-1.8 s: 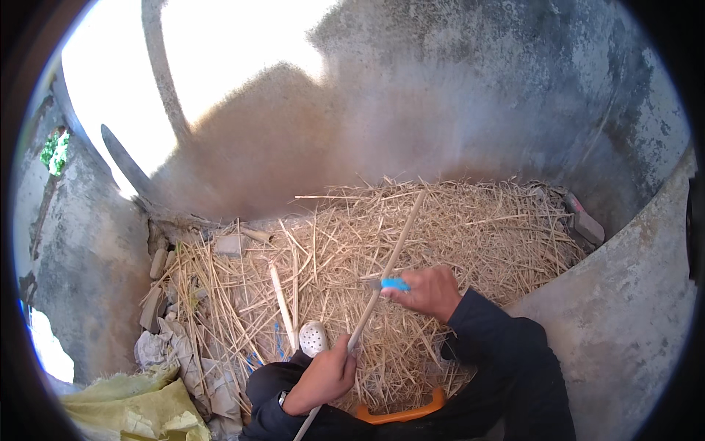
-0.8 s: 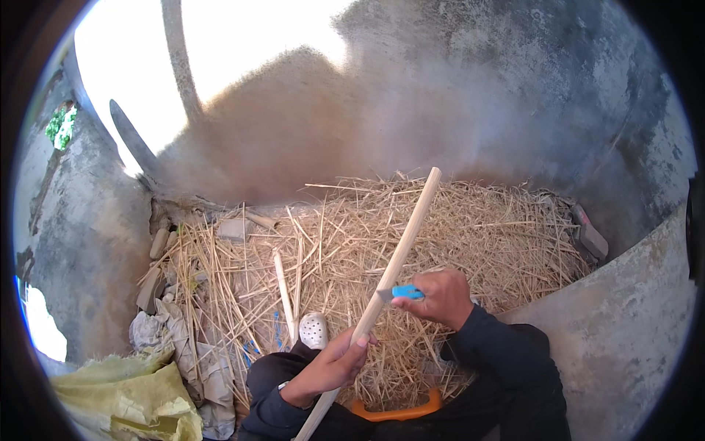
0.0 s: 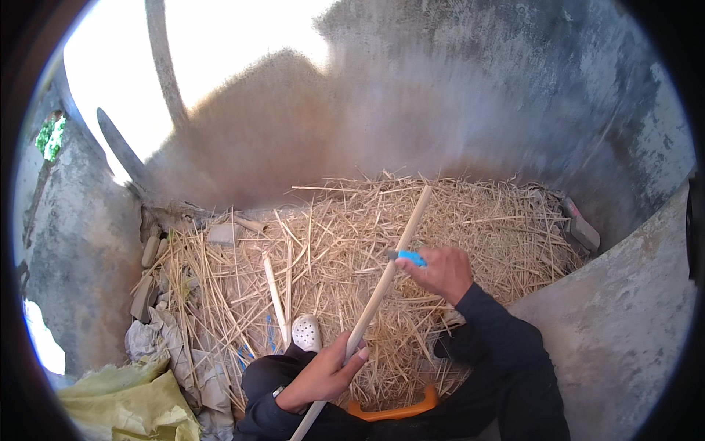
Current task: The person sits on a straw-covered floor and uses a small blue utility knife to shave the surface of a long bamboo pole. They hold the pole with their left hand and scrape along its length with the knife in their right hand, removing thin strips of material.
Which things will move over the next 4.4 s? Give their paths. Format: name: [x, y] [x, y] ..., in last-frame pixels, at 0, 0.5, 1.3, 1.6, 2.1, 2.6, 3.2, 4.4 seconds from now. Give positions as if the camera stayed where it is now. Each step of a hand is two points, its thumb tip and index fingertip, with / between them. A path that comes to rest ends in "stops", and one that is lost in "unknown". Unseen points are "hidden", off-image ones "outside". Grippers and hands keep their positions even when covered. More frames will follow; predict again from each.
long bamboo strip: [369, 311] [364, 312] [355, 296] [372, 307] [370, 307] [362, 313] [387, 324] [365, 303]
blue utility knife: [411, 258] [400, 277] [446, 228] [417, 257] [402, 275] [404, 262] [476, 205] [396, 279]
left hand: [368, 352]/[363, 347] [367, 354]/[359, 348] [349, 342]/[357, 352] [361, 347]/[369, 354] [364, 351]/[357, 353] [363, 352]/[353, 354] [376, 364]/[365, 368] [364, 342]/[363, 352]
right hand: [393, 275]/[425, 276] [386, 290]/[418, 284] [434, 231]/[458, 247] [395, 279]/[428, 278] [397, 268]/[423, 270] [390, 274]/[417, 265] [462, 202]/[478, 220] [386, 283]/[418, 279]

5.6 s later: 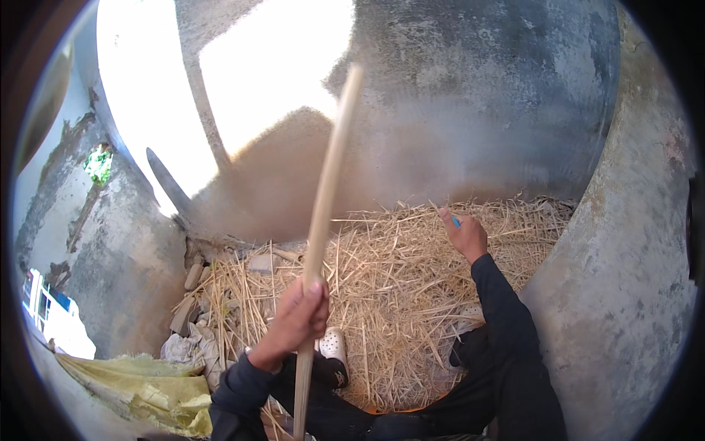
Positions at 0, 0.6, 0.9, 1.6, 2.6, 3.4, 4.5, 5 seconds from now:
long bamboo strip: [314, 265] [228, 132] [277, 225] [407, 299] [371, 324] [364, 321] [361, 328] [361, 331]
blue utility knife: [456, 222] [435, 237] [440, 249] [467, 224] [392, 295] [385, 314] [376, 336] [378, 335]
left hand: [315, 283]/[322, 297] [120, 75]/[156, 69] [177, 240]/[208, 223] [311, 386]/[320, 385] [371, 351]/[378, 347] [370, 344]/[375, 335] [364, 361]/[369, 351] [366, 372]/[371, 357]
right hand: [444, 211]/[461, 237] [422, 232]/[430, 250] [433, 231]/[417, 254] [457, 211]/[457, 233] [382, 299]/[406, 298] [373, 328]/[402, 309] [365, 350]/[395, 331] [366, 342]/[395, 331]

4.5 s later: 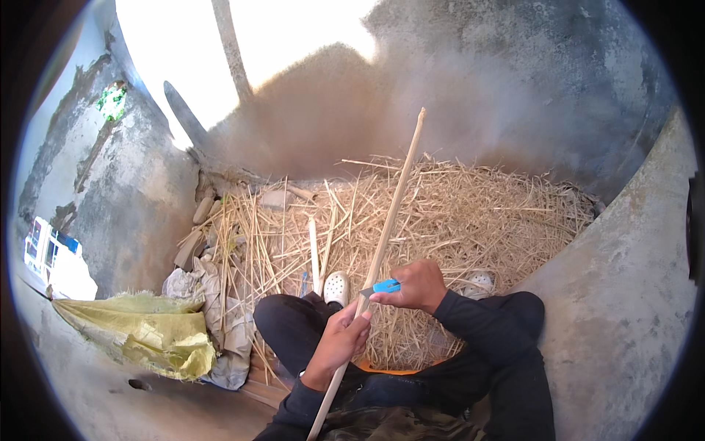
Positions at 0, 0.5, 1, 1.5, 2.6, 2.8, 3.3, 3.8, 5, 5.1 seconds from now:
long bamboo strip: [372, 276] [372, 279] [382, 280] [366, 280] [351, 278] [358, 275] [372, 278] [383, 285] [366, 286] [366, 285]
blue utility knife: [386, 287] [388, 287] [404, 259] [381, 296] [369, 280] [378, 270] [391, 268] [421, 218] [390, 275] [394, 267]
left hand: [370, 312]/[377, 302] [371, 325]/[377, 310] [375, 333]/[375, 307] [362, 335]/[364, 310] [346, 319]/[357, 304] [351, 317]/[363, 308] [367, 325]/[372, 307] [373, 338]/[370, 309] [356, 336]/[353, 302] [356, 336]/[353, 302]
right hand: [373, 301]/[406, 285] [375, 293]/[406, 285] [387, 269]/[414, 266] [372, 294]/[402, 286] [358, 288]/[393, 279] [364, 283]/[399, 274] [380, 268]/[409, 266] [399, 235]/[424, 241] [377, 283]/[406, 278] [379, 276]/[408, 274]

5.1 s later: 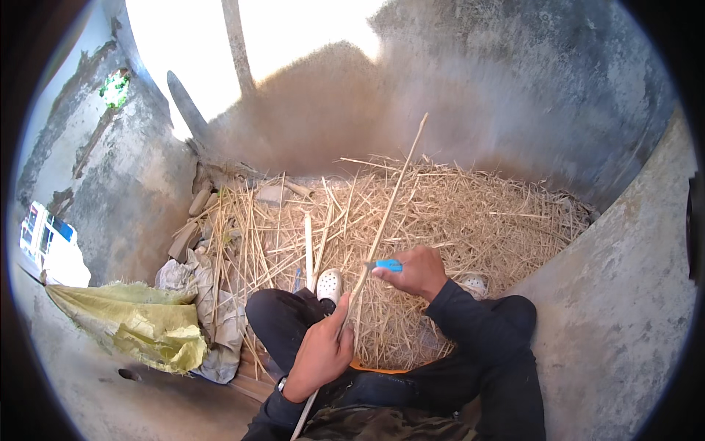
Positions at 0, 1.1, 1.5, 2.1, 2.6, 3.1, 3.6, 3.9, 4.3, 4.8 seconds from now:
long bamboo strip: [360, 282] [376, 300] [407, 318] [376, 288] [360, 271] [367, 273] [368, 278] [371, 280] [381, 299] [407, 321]
blue utility knife: [388, 266] [441, 201] [497, 188] [465, 189] [378, 279] [381, 281] [386, 272] [390, 269] [438, 206] [499, 183]
left hand: [349, 333]/[346, 298] [353, 362]/[353, 327] [373, 377]/[384, 359] [356, 353]/[358, 327] [353, 317]/[353, 290] [359, 319]/[354, 289] [359, 326]/[356, 296] [359, 335]/[357, 306] [364, 348]/[363, 316] [382, 377]/[383, 345]
right hand: [373, 274]/[402, 273] [426, 195]/[446, 218] [484, 179]/[502, 198] [456, 179]/[470, 201] [362, 295]/[394, 282] [366, 297]/[399, 281] [374, 276]/[407, 274] [377, 272]/[405, 273] [422, 202]/[443, 224] [492, 171]/[501, 195]

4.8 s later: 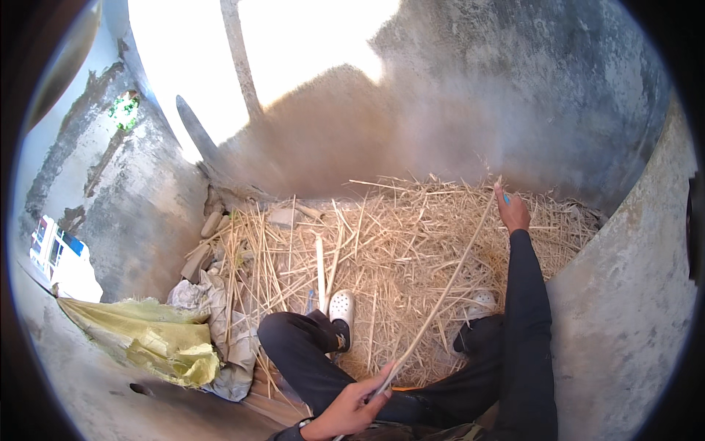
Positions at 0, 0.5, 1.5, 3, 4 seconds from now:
long bamboo strip: [416, 340] [389, 314] [387, 303] [387, 309] [418, 341]
blue utility knife: [506, 198] [485, 203] [425, 245] [420, 269] [513, 209]
left hand: [392, 394]/[393, 363] [373, 364]/[374, 337] [371, 357]/[368, 327] [369, 368]/[367, 332] [377, 403]/[383, 374]
right hand: [498, 187]/[508, 210] [470, 191]/[488, 219] [407, 250]/[434, 260] [408, 271]/[435, 273] [504, 205]/[518, 219]

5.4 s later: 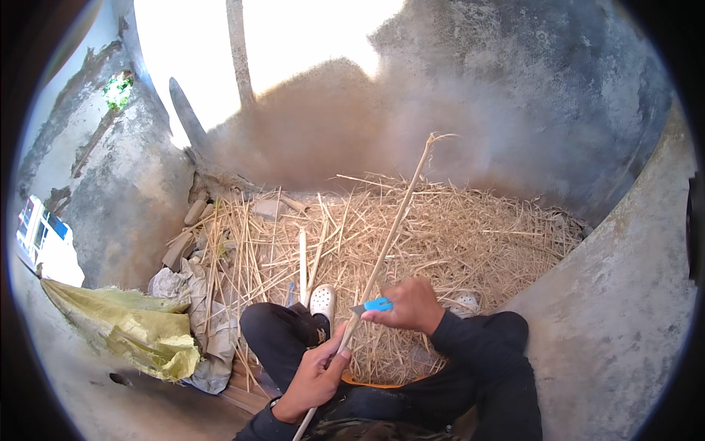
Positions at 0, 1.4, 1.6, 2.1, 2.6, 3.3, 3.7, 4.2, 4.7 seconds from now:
long bamboo strip: [363, 300] [373, 307] [373, 305] [407, 330] [404, 305] [371, 254] [383, 254] [389, 250] [404, 276]
blue utility knife: [378, 305] [433, 224] [416, 242] [500, 199] [475, 213] [425, 238] [410, 258] [416, 242] [488, 202]
left hand: [348, 353]/[346, 323] [349, 368]/[349, 338] [349, 369]/[349, 338] [369, 392]/[382, 368] [369, 362]/[377, 337] [385, 252]/[383, 255] [391, 264]/[394, 265] [389, 276]/[391, 263] [377, 330]/[382, 315]
right hand: [363, 317]/[394, 304] [411, 226]/[432, 244] [402, 245]/[427, 253] [491, 186]/[499, 211] [495, 185]/[497, 217] [410, 239]/[432, 253] [396, 260]/[422, 265] [399, 250]/[430, 248] [476, 191]/[486, 217]

